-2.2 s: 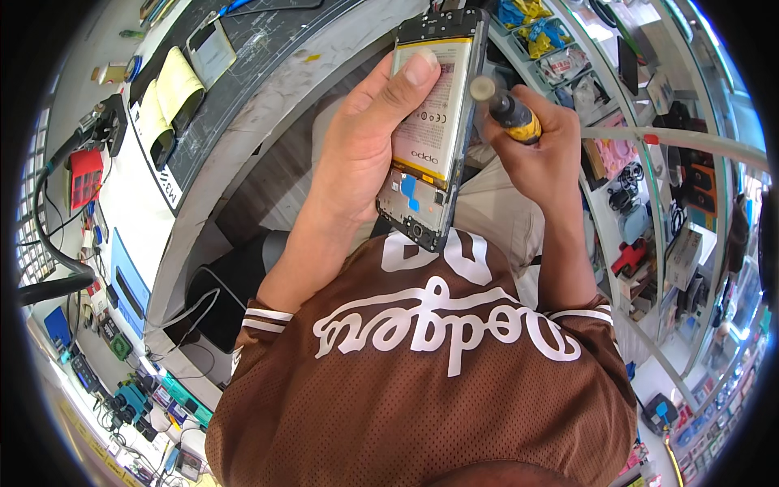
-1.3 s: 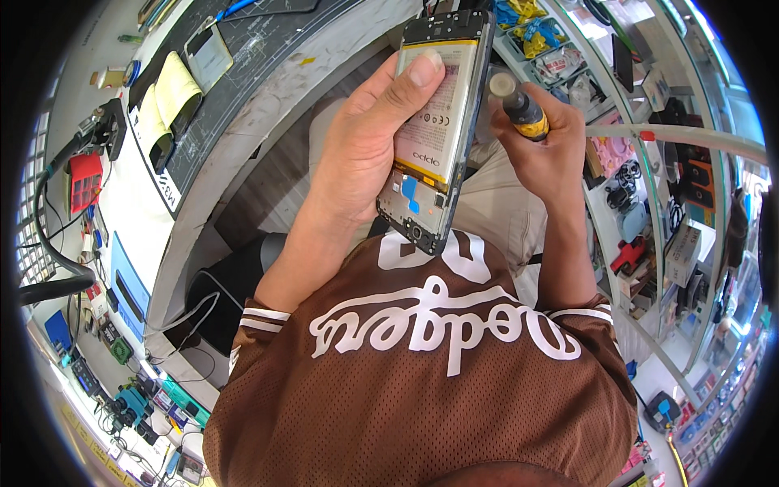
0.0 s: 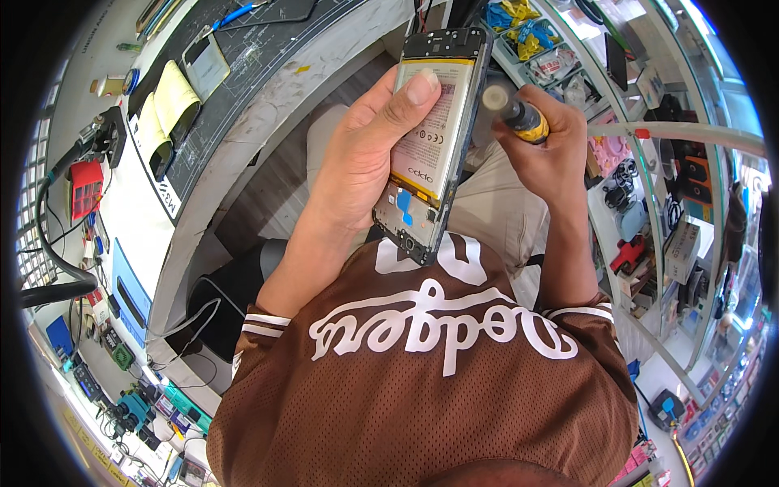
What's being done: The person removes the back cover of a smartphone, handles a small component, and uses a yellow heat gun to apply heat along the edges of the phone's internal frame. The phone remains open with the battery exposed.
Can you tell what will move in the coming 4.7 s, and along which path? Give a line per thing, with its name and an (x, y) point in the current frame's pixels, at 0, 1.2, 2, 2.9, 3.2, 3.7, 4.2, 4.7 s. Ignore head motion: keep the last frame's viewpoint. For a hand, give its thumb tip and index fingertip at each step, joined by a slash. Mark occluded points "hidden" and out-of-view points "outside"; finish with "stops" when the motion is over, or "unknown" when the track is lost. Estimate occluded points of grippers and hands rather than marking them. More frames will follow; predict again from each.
opened smartphone with exposed battery: (431, 140) (438, 144) (440, 148) (433, 161) (436, 171) (435, 171) (442, 178) (444, 178)
yellow and black handheld rotary tool: (522, 119) (527, 116) (540, 108) (533, 145) (533, 147) (532, 150) (521, 125) (517, 119)
left hand: (420, 74)/(454, 77) (433, 82)/(459, 76) (435, 93)/(461, 81) (434, 157)/(444, 103) (437, 184)/(447, 115) (442, 190)/(449, 127) (448, 202)/(457, 132) (445, 204)/(460, 130)
right hand: (493, 129)/(507, 122) (505, 115)/(524, 118) (510, 109)/(527, 109) (500, 130)/(522, 131) (500, 132)/(519, 131) (499, 137)/(518, 132) (490, 125)/(509, 115) (487, 121)/(507, 113)

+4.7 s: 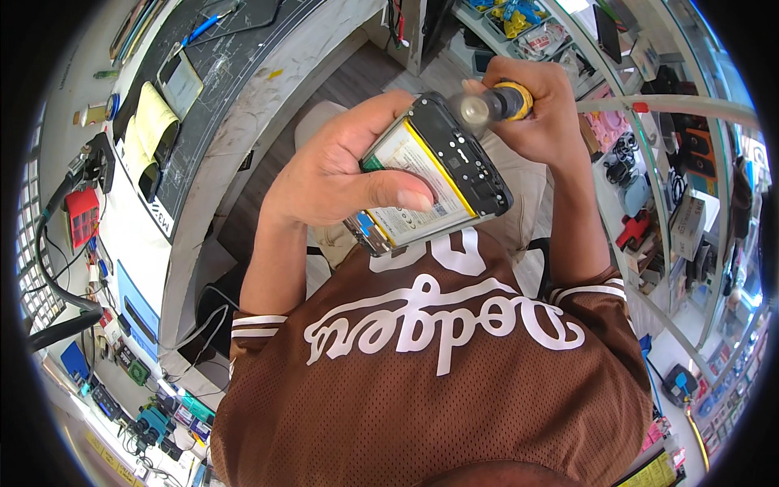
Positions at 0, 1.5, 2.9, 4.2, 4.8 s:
opened smartphone with exposed battery: (424, 178) (425, 181) (407, 155) (403, 120) (360, 110)
yellow and black handheld rotary tool: (503, 102) (508, 93) (532, 143) (531, 81) (465, 98)
left hand: (427, 207)/(438, 122) (435, 217)/(449, 126) (424, 165)/(427, 103) (404, 88)/(410, 62) (336, 49)/(377, 39)
right hand: (471, 107)/(492, 96) (471, 95)/(492, 89) (477, 134)/(504, 146) (468, 92)/(486, 110) (443, 111)/(462, 105)

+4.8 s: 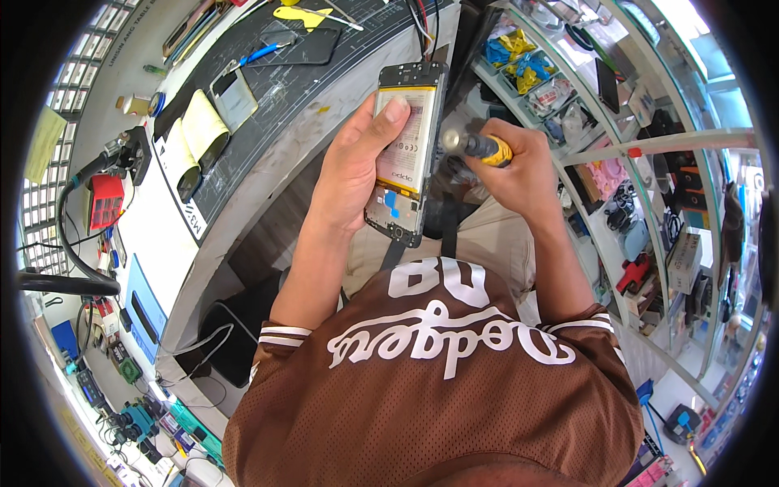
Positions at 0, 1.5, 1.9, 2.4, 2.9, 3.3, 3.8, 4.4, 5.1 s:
opened smartphone with exposed battery: (405, 149) (407, 145) (403, 139) (404, 137) (404, 135) (405, 134) (400, 137) (395, 125) (399, 125)
yellow and black handheld rotary tool: (483, 147) (490, 161) (490, 160) (488, 170) (489, 157) (493, 161) (489, 167) (486, 195) (490, 175)
left hand: (396, 98)/(421, 93) (381, 75)/(429, 74) (378, 72)/(427, 70) (378, 72)/(424, 69) (375, 69)/(431, 65) (376, 68)/(421, 61) (364, 70)/(425, 61) (361, 64)/(413, 53) (365, 63)/(414, 51)
right hand: (465, 158)/(480, 154) (468, 178)/(483, 168) (468, 174)/(481, 165) (468, 177)/(481, 170) (464, 173)/(475, 162) (471, 168)/(484, 161) (467, 176)/(481, 169) (462, 185)/(481, 182) (463, 172)/(483, 173)

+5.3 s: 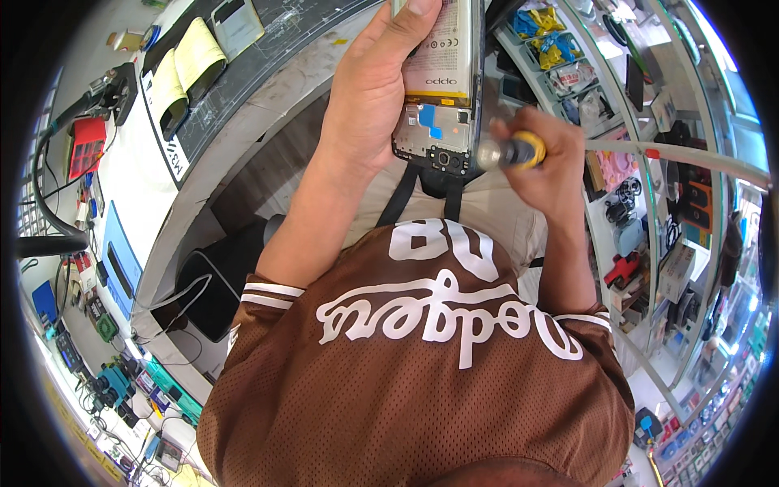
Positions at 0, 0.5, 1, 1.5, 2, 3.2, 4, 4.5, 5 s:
opened smartphone with exposed battery: (441, 61) (442, 122) (435, 113) (438, 118) (446, 110) (463, 88) (476, 93) (485, 97) (439, 103)
yellow and black handheld rotary tool: (519, 151) (570, 109) (539, 130) (512, 150) (510, 166) (526, 146) (537, 137) (553, 131) (509, 128)
left hand: outside (452, 112)/(455, 78) (437, 150)/(439, 66) (419, 154)/(453, 74) (439, 150)/(452, 60) (476, 132)/(456, 50) (497, 138)/(471, 57) (505, 146)/(477, 61) (471, 142)/(447, 58)
right hand: (489, 139)/(509, 142) (509, 107)/(498, 103) (478, 126)/(485, 139) (499, 148)/(515, 144) (500, 160)/(513, 152) (504, 145)/(522, 143) (519, 137)/(532, 132) (530, 130)/(541, 125) (513, 139)/(528, 129)

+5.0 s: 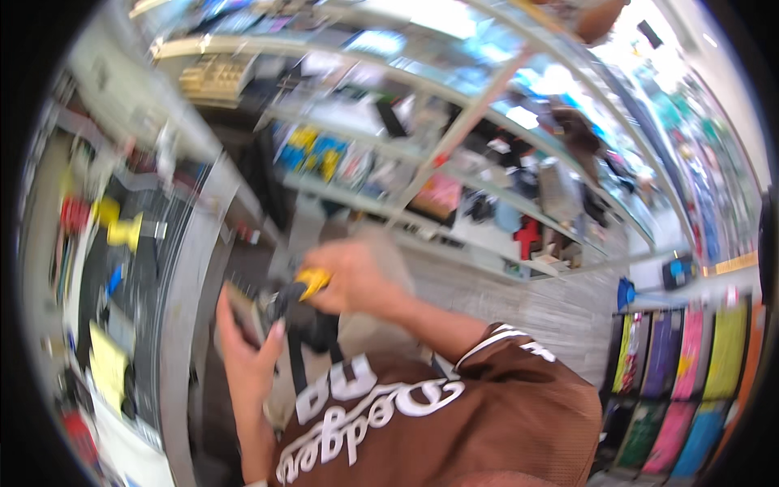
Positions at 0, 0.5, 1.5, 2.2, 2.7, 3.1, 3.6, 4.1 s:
opened smartphone with exposed battery: (247, 315) (260, 283) (287, 290) (264, 296) (270, 304) (275, 311) (271, 304) (252, 297)
yellow and black handheld rotary tool: (303, 287) (329, 267) (370, 280) (339, 266) (338, 243) (339, 240) (335, 261) (337, 293)
left hand: (283, 324)/(233, 279) (281, 308)/(250, 242) (291, 326)/(280, 248) (269, 328)/(253, 254) (279, 333)/(264, 263) (282, 338)/(272, 269) (262, 330)/(267, 262) (210, 325)/(228, 295)
right hand: (312, 292)/(317, 275) (334, 281)/(344, 268) (358, 291)/(365, 276) (326, 278)/(332, 265) (323, 263)/(334, 250) (322, 258)/(333, 247) (298, 296)/(315, 299) (286, 308)/(295, 305)

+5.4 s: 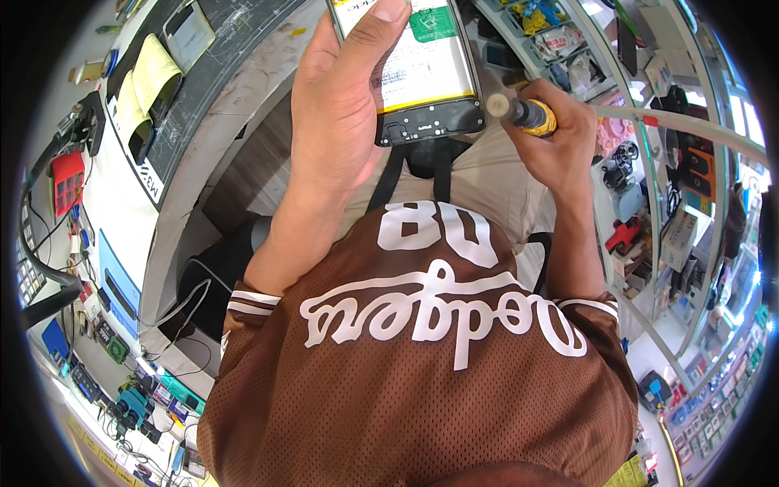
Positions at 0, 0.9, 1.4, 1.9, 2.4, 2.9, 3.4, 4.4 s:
opened smartphone with exposed battery: (411, 43) (407, 44) (407, 40) (413, 53) (426, 59) (438, 72) (443, 86) (454, 97)
yellow and black handheld rotary tool: (529, 116) (538, 117) (541, 108) (515, 134) (515, 127) (522, 104) (532, 83) (545, 92)
left hand: outside outside outside (380, 15)/(416, 21) (391, 10)/(436, 29) (407, 13)/(454, 33) (420, 32)/(468, 42) (444, 54)/(466, 68)
right hand: (499, 114)/(518, 107) (515, 98)/(536, 107) (524, 92)/(543, 99) (477, 131)/(499, 125) (478, 124)/(499, 118) (496, 109)/(515, 101) (502, 86)/(519, 83) (514, 91)/(532, 86)

